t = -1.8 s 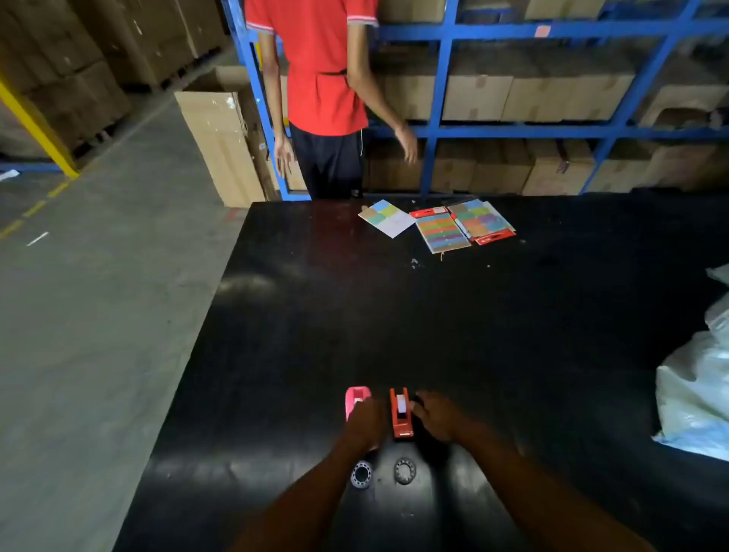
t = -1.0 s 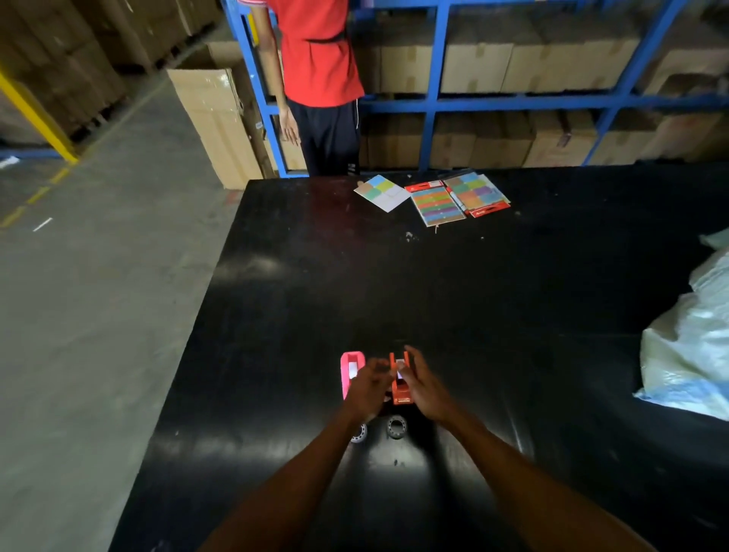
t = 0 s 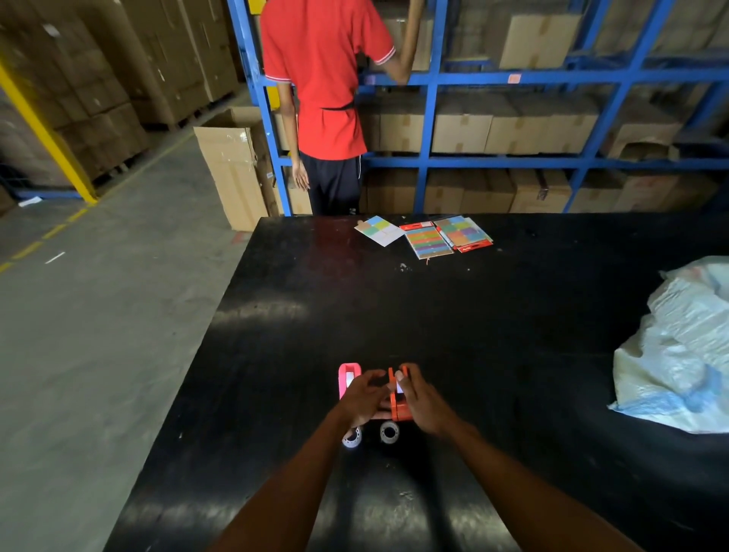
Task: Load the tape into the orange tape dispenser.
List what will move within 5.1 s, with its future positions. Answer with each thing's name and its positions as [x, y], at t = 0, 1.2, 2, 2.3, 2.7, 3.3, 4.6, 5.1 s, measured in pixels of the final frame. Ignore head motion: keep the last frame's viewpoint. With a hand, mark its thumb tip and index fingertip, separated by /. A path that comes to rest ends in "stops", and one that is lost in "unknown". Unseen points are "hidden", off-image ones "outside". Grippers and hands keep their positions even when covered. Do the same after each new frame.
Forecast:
orange tape dispenser body: [402, 397] [410, 381] [439, 377] [434, 378] [435, 380] [434, 385] [444, 398] [430, 413]
orange dispenser side piece: [393, 394] [401, 377] [392, 376] [390, 373] [389, 371] hidden [391, 374] [391, 374]
tape roll with patterned core: [390, 432] [390, 432] [390, 432] [390, 432] [390, 432] [390, 432] [390, 432] [404, 421]
thin used tape roll: [400, 384] [407, 371] [436, 371] [430, 373] [431, 373] [425, 374] [430, 430] [430, 430]
left hand: [398, 382]/[390, 374] [405, 371]/[408, 373] [398, 384]/[380, 375] [395, 380]/[373, 364] [395, 374]/[376, 363] [429, 375]/[429, 369] [408, 434]/[389, 401] [413, 429]/[402, 408]
right hand: [398, 372]/[397, 376] [408, 358]/[407, 367] [439, 355]/[436, 361] [433, 356]/[427, 360] [435, 354]/[429, 361] [431, 358]/[422, 353] [444, 375]/[439, 373] [429, 393]/[423, 385]

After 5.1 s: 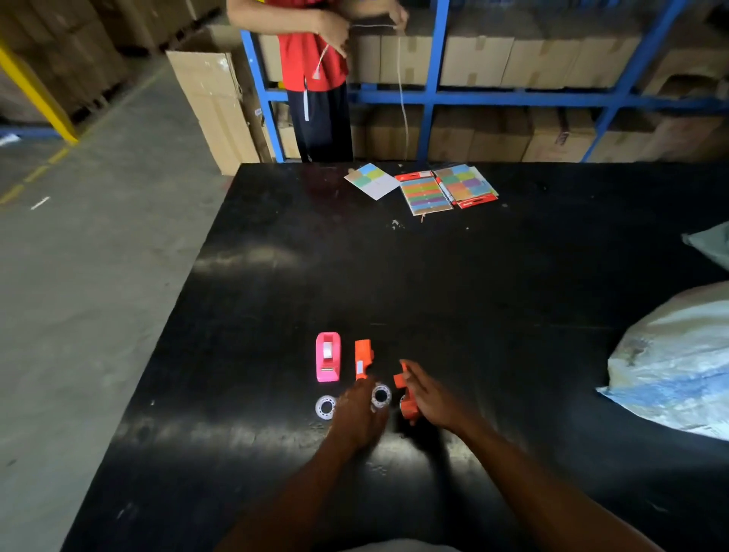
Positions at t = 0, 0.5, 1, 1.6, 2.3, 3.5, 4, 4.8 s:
orange tape dispenser body: [407, 392] [384, 385] [376, 372] [398, 353] [391, 341] [344, 346] [332, 346] [324, 335]
orange dispenser side piece: [363, 357] [363, 357] [363, 357] [374, 339] [379, 334] [328, 348] [313, 349] [306, 337]
tape roll with patterned core: [380, 396] [365, 371] [371, 356] [396, 346] [393, 332] [345, 330] [336, 328] [330, 318]
left hand: [388, 408]/[379, 385] [381, 391]/[374, 370] [373, 362]/[371, 353] [375, 349]/[367, 335] [386, 335]/[382, 324] [336, 337]/[350, 333] [334, 335]/[350, 332] [323, 319]/[342, 323]
right hand: [406, 372]/[403, 361] [382, 365]/[373, 354] [378, 351]/[365, 345] [403, 335]/[396, 331] [399, 323]/[388, 320] [354, 318]/[349, 309] [340, 322]/[336, 313] [333, 337]/[332, 336]

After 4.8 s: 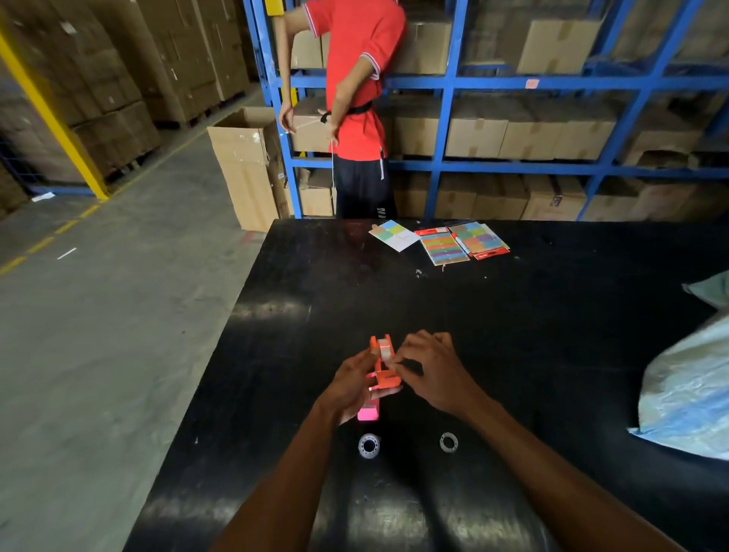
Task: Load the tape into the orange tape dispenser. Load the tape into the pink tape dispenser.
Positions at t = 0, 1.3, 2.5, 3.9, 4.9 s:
orange tape dispenser body: [385, 364] [409, 377] [410, 384] [404, 383] [404, 383]
orange dispenser side piece: [376, 363] [403, 373] [405, 369] hidden hidden
pink tape dispenser: [369, 407] [369, 407] [369, 407] [364, 391] [362, 390]
tape roll with patterned core: [385, 351] [407, 366] [409, 379] hidden hidden
left hand: [380, 351]/[395, 356] [405, 363]/[420, 374] [400, 386]/[405, 384] [364, 418]/[357, 367] [361, 398]/[360, 395]
right hand: [395, 366]/[392, 365] [417, 376]/[408, 372] [420, 382]/[415, 397] [366, 387]/[369, 380] [363, 405]/[370, 395]

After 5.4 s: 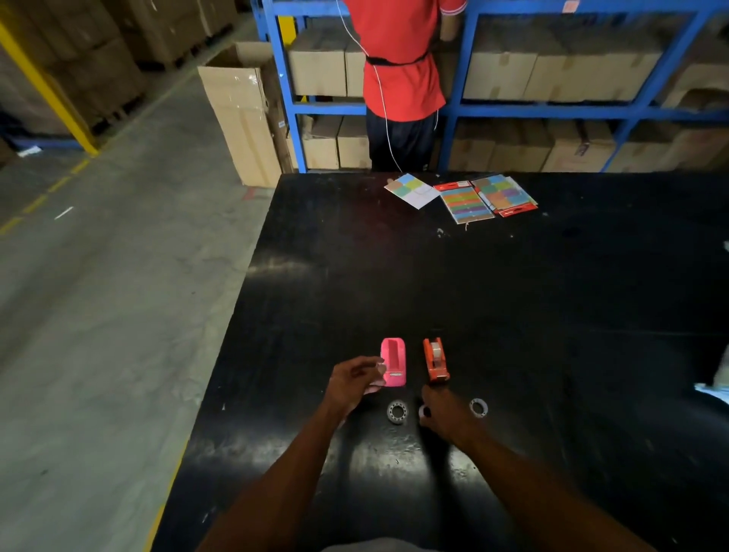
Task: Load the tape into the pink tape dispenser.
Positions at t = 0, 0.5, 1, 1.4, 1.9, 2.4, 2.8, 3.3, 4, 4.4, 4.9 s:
tape roll with patterned core: [396, 412] [396, 412] [405, 380] [396, 374] [394, 371] [392, 369] [392, 369] [400, 358] [395, 352] stops
left hand: [383, 372]/[383, 365] [369, 377]/[372, 370] [376, 375]/[377, 369] [387, 371]/[389, 371] [385, 375]/[390, 369] [385, 376]/[387, 370] [387, 376]/[389, 369] [380, 372]/[384, 365] [389, 363]/[382, 344] [392, 357]/[390, 341] [388, 363]/[390, 344]
right hand: [423, 421]/[427, 406] [394, 428]/[395, 395] [406, 398]/[401, 376] [391, 387]/[391, 365] [388, 387]/[389, 359] [385, 385]/[389, 358] [385, 384]/[389, 360] [398, 372]/[398, 351] [389, 358]/[393, 343] [388, 360]/[393, 344] [390, 354]/[394, 347]

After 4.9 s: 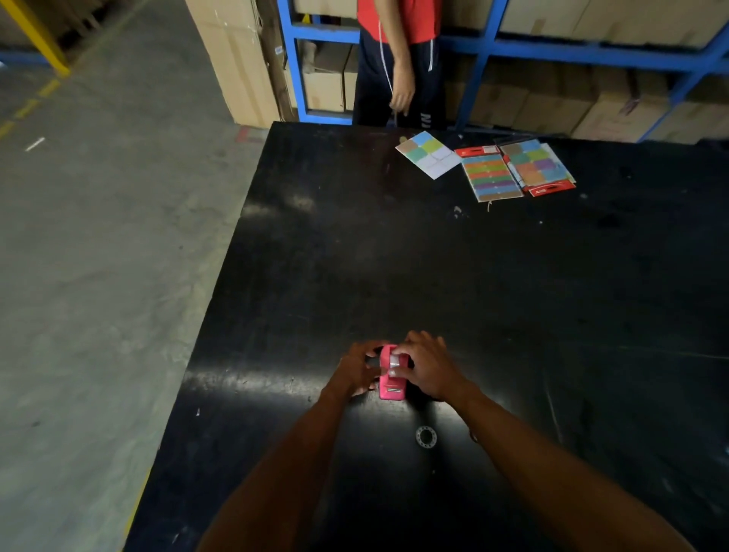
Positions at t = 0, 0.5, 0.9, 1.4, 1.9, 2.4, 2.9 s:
thin used tape roll: [474, 436] [474, 436] [474, 436] [474, 436] [474, 436] [474, 444] [474, 451]
left hand: [386, 376]/[390, 351] [387, 371]/[388, 348] [387, 375]/[393, 350] [389, 373]/[392, 349] [391, 370]/[387, 346] [415, 403]/[413, 394] [440, 455]/[442, 443]
right hand: [389, 370]/[394, 360] [398, 357]/[396, 360] [394, 397]/[396, 401] [391, 401]/[392, 399] [392, 415]/[390, 402] [468, 440]/[471, 434] [477, 461]/[471, 443]

